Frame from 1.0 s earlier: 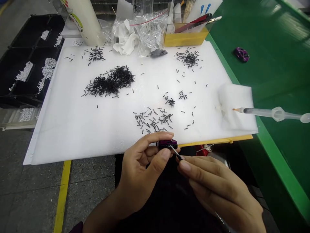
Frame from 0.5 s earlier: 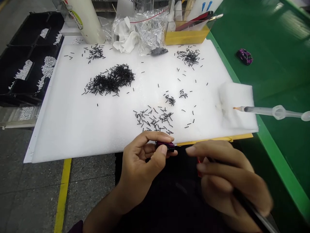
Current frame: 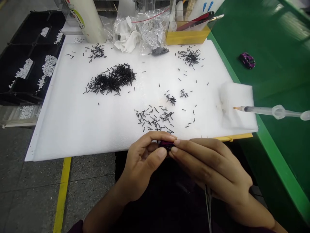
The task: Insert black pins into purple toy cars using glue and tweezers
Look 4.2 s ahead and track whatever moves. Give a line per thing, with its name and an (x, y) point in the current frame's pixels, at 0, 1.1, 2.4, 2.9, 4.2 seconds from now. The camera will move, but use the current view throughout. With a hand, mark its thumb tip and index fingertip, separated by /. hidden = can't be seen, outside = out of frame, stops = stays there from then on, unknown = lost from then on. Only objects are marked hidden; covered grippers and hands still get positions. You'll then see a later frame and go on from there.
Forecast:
purple toy car: (167, 145) (176, 146) (179, 149) (181, 149) outside
purple toy car: (248, 61) (248, 61) (248, 61) (248, 61) outside
black tweezers with yellow band: (208, 197) hidden hidden (240, 168) hidden
left hand: (169, 145)/(176, 139) (186, 145)/(192, 143) (187, 149)/(197, 148) (188, 148)/(194, 145) (168, 141)/(165, 130)
right hand: (176, 154)/(169, 152) (189, 156)/(191, 144) (195, 165)/(197, 150) (193, 166)/(179, 140) outside

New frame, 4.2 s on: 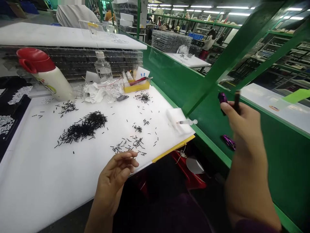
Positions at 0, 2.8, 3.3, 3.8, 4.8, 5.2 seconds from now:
purple toy car: (223, 102) (147, 159) (147, 159) (144, 159) (134, 156) (137, 153)
black tweezers with yellow band: (237, 104) (157, 133) (157, 133) (157, 133) (157, 134) (168, 152)
clear glue syringe: (187, 122) (161, 161) hidden hidden (186, 121) (186, 121)
left hand: (133, 161)/(132, 154) (151, 162)/(149, 154) (151, 162)/(149, 155) (148, 163)/(145, 156) (136, 157)/(135, 150) (147, 155)/(137, 146)
right hand: (215, 104)/(214, 107) (158, 165)/(188, 178) unknown

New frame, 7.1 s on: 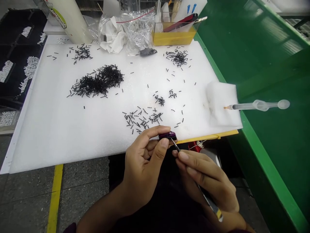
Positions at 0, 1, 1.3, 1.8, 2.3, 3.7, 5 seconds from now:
purple toy car: (168, 137) (168, 136) (169, 135) (168, 135) (167, 133) (159, 132) (165, 141)
black tweezers with yellow band: (196, 181) (229, 166) (204, 107) (208, 103) (219, 173) (206, 192) (205, 195)
left hand: (168, 137)/(170, 129) (169, 135)/(171, 129) (169, 135)/(172, 128) (172, 138)/(169, 127) (171, 137)/(170, 126) (172, 139)/(160, 125) (169, 139)/(170, 138)
right hand: (177, 165)/(186, 166) (189, 143)/(212, 142) (183, 102)/(192, 103) (185, 98)/(193, 102) (191, 150)/(204, 154) (192, 179)/(195, 176) (187, 175)/(192, 175)

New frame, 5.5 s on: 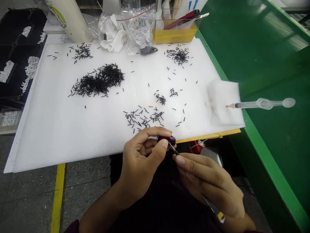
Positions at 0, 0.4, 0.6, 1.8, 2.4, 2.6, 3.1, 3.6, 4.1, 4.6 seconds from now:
purple toy car: (167, 140) (167, 141) (168, 141) (177, 142) (177, 147) (175, 148) (176, 148) (177, 149) hidden hidden
black tweezers with yellow band: (196, 183) (227, 194) (222, 191) (251, 177) (252, 181) (252, 198) (247, 200) (217, 166) hidden hidden
left hand: (169, 136)/(172, 135) (169, 136)/(171, 135) (172, 137)/(174, 136) (177, 143)/(181, 135) (178, 147)/(183, 140) (181, 148)/(185, 142) (183, 148)/(188, 141) (180, 146)/(185, 141) (104, 116)/(100, 109) (110, 118)/(107, 114)
right hand: (182, 169)/(179, 181) (193, 175)/(198, 175) (182, 154)/(180, 150) (186, 147)/(192, 140) (187, 150)/(190, 142) (187, 154)/(187, 145) (188, 154)/(187, 144) (182, 166)/(171, 142) unknown

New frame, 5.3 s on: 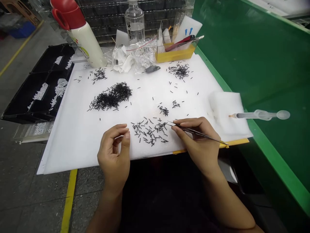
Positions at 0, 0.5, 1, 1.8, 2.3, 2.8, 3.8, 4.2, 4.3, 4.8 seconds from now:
black tweezers with yellow band: (198, 133) (196, 131) (194, 53) (169, 82) (153, 103) (205, 56) (158, 103) (179, 80) (198, 62) (182, 83)
left hand: (128, 133)/(128, 130) (127, 134)/(127, 130) (127, 134)/(127, 130) (131, 132)/(133, 129) (131, 132)/(133, 129) (131, 133)/(133, 130) (131, 134)/(136, 124) stops
right hand: (173, 127)/(181, 126) (170, 126)/(177, 126) (186, 64)/(191, 57) (148, 101)/(161, 91) (140, 121)/(148, 115) (176, 72)/(193, 66) (145, 118)/(150, 114) (162, 92)/(168, 89) (176, 78)/(183, 74) (165, 107)/(171, 100)

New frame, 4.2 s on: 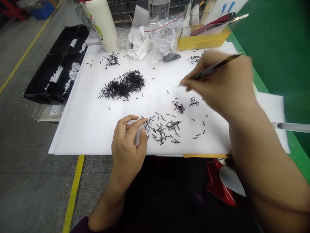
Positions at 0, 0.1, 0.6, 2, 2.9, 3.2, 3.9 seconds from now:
black tweezers with yellow band: (209, 70) (242, 46) (216, 75) (210, 88) (220, 84) (221, 87) (215, 94)
left hand: (141, 129)/(145, 119) (141, 129)/(145, 119) (142, 128)/(145, 119) (162, 130)/(164, 122) (165, 141)/(171, 139) (166, 140)/(171, 137) (163, 137)/(168, 135)
right hand: (181, 85)/(191, 81) (203, 69)/(216, 63) (184, 103)/(195, 95) (196, 106)/(205, 107) (201, 104)/(214, 104) (205, 109)/(216, 111) (206, 114)/(213, 113)

